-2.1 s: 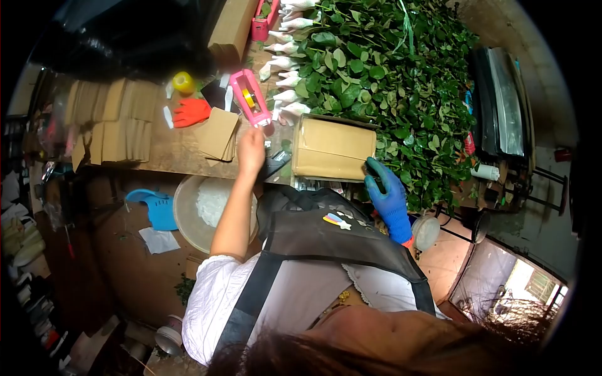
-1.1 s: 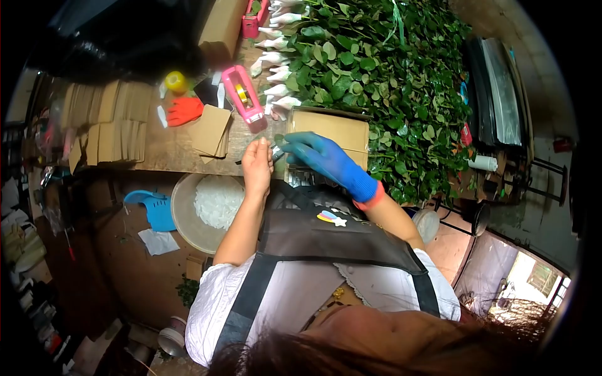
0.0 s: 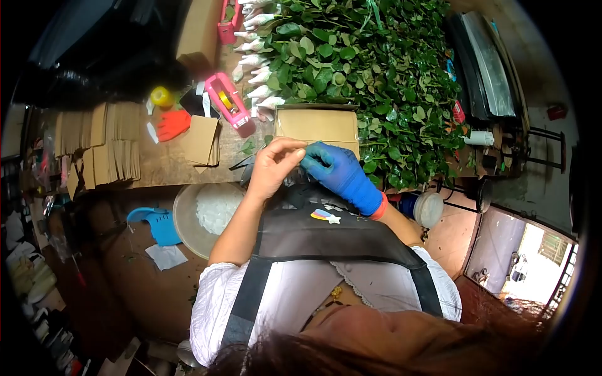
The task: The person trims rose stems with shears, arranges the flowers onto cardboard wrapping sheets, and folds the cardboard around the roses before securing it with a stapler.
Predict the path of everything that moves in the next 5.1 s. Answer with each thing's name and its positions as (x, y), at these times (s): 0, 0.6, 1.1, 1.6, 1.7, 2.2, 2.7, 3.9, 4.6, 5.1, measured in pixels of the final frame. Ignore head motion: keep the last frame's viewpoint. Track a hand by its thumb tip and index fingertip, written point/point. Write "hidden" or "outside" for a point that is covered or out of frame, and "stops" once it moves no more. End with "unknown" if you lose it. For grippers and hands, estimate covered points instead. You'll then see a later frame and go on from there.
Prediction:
left hand: (301, 152)/(304, 147) (307, 138)/(308, 135) (307, 133)/(305, 131) (303, 129)/(307, 110) (311, 153)/(307, 120) (235, 116)/(224, 115) (234, 113)/(228, 112) (244, 146)/(241, 141) (221, 140)/(225, 140) (253, 137)/(250, 142)
right hand: (305, 162)/(304, 155) (326, 193)/(323, 191) (326, 190)/(323, 187) (323, 190)/(320, 187) (322, 189)/(320, 186) (313, 183)/(307, 179) (285, 172)/(278, 164) (259, 130)/(256, 142) (269, 167)/(272, 176) (274, 175)/(276, 170)

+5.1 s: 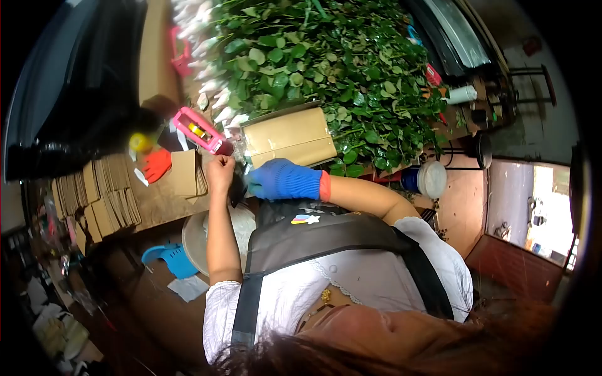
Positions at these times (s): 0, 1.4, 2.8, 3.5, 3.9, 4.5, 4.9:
rose bouquet wrapped in brown cardboard: (290, 140) (283, 142) (423, 236) (412, 302) (401, 298) (346, 293) (319, 298)
left hand: (231, 158)/(230, 163) (247, 158)/(246, 149) (379, 274)/(415, 226) (398, 312)/(417, 302) (393, 302)/(413, 293) (345, 267)/(348, 269) (290, 282)/(300, 268)
right hand: (254, 191)/(256, 185) (329, 171)/(334, 166) (425, 255)/(425, 238) (411, 317)/(414, 306) (389, 310)/(409, 314) (349, 316)/(343, 305) (324, 312)/(318, 309)

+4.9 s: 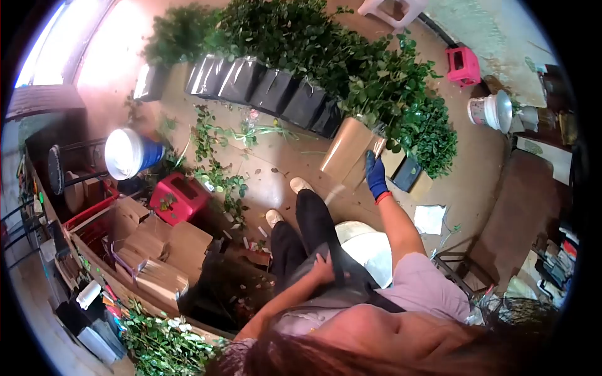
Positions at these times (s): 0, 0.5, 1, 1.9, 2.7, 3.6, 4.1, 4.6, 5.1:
rose bouquet wrapped in brown cardboard: (354, 149) (341, 121) (341, 121) hidden hidden hidden hidden hidden hidden
left hand: (347, 274)/(328, 249) (350, 276)/(329, 247) (334, 249)/(322, 241) outside outside outside outside outside (255, 365)/(247, 368)
right hand: (368, 152)/(370, 152) (334, 136)/(335, 127) (334, 229)/(332, 223) outside outside outside outside outside outside

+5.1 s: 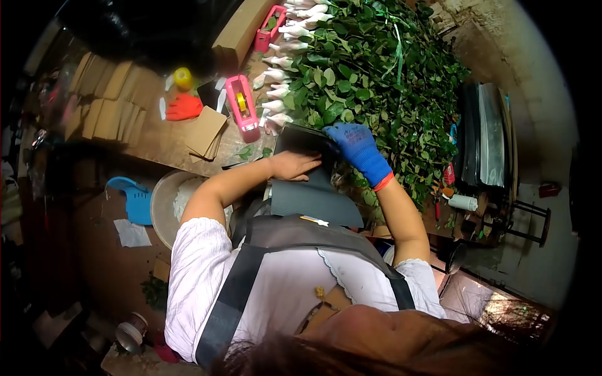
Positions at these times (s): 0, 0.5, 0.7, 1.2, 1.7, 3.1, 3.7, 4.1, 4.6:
black corrugated wrapping sheet: (312, 177) (309, 171) (311, 176) (312, 152) (314, 149) (349, 165) (350, 163) (346, 164) (349, 156)
small brown cardboard divider: (205, 131) (205, 131) (205, 131) (205, 131) (206, 129) (301, 159) (302, 159) (301, 161) (297, 172)
leafy long-stemmed rose: hidden hidden hidden hidden hidden hidden (361, 121) (372, 106) (359, 175)
left hand: (307, 176)/(318, 157) (302, 175)/(311, 148) (302, 175)/(311, 149) (297, 164)/(310, 147) (301, 164)/(311, 149) (290, 173)/(296, 161) (290, 172)/(297, 160) (291, 172)/(297, 160) (290, 175)/(292, 157)
right hand: (332, 140)/(328, 130) (320, 140)/(322, 122) (312, 154)/(314, 124) (252, 183)/(244, 162) (221, 136)/(212, 132) (373, 170)/(377, 171) (390, 150)/(395, 141) (409, 127)/(416, 115) (396, 192)/(388, 176)

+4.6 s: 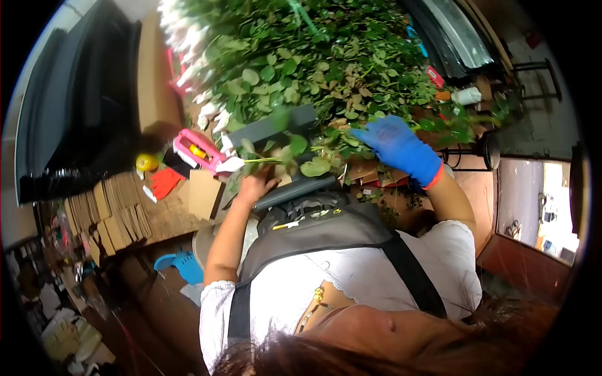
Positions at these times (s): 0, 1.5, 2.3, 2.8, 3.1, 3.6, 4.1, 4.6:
small brown cardboard divider: (281, 176) (276, 158) (276, 158) (276, 158) hidden hidden hidden hidden
leafy long-stemmed rose: (329, 150) (344, 161) (344, 161) hidden hidden hidden hidden hidden
leafy long-stemmed rose: hidden (315, 111) (337, 152) hidden hidden hidden hidden hidden
leafy long-stemmed rose: hidden hidden hidden (317, 69) (337, 138) (338, 149) hidden hidden
leafy long-stemmed rose: hidden hidden hidden hidden hidden hidden (307, 67) (316, 79)
left hand: (278, 181)/(270, 164) (276, 185)/(276, 176) (279, 179)/(277, 168) (278, 173)/(277, 166) (277, 174)/(261, 147) (279, 170)/(276, 158) stops
right hand: (375, 145)/(357, 134) (370, 107)/(349, 96) (334, 100)/(332, 94) (366, 81)/(362, 65) (375, 132)/(365, 129) (339, 86)/(335, 78) (357, 57)/(352, 47) (367, 74)/(363, 65)

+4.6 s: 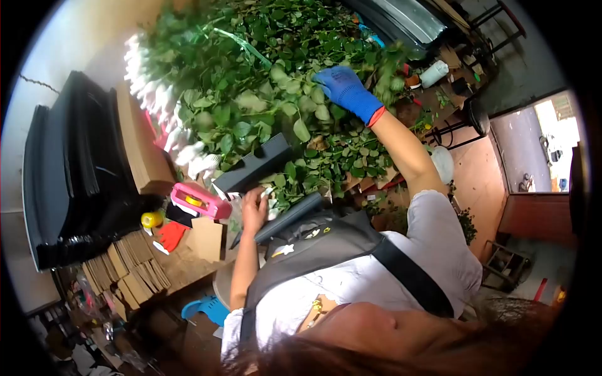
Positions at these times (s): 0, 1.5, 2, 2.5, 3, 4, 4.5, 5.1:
leafy long-stemmed rose: (277, 108) (317, 165) (315, 168) hidden hidden hidden hidden hidden
leafy long-stemmed rose: hidden hidden hidden (260, 78) (299, 161) (307, 150) (303, 151) (308, 155)
left hand: (266, 200)/(264, 193) (264, 197)/(250, 189) (264, 198)/(250, 188) (265, 197)/(253, 186) (265, 202)/(251, 187) (246, 200)/(249, 203) (248, 190)/(247, 193) (251, 204)/(247, 212)
right hand: (323, 87)/(318, 80) (352, 143)/(344, 137) (321, 127)/(318, 116) (332, 66)/(319, 49) (329, 145)/(317, 133) (270, 180)/(272, 171) (272, 182)/(269, 171) (276, 188)/(274, 175)

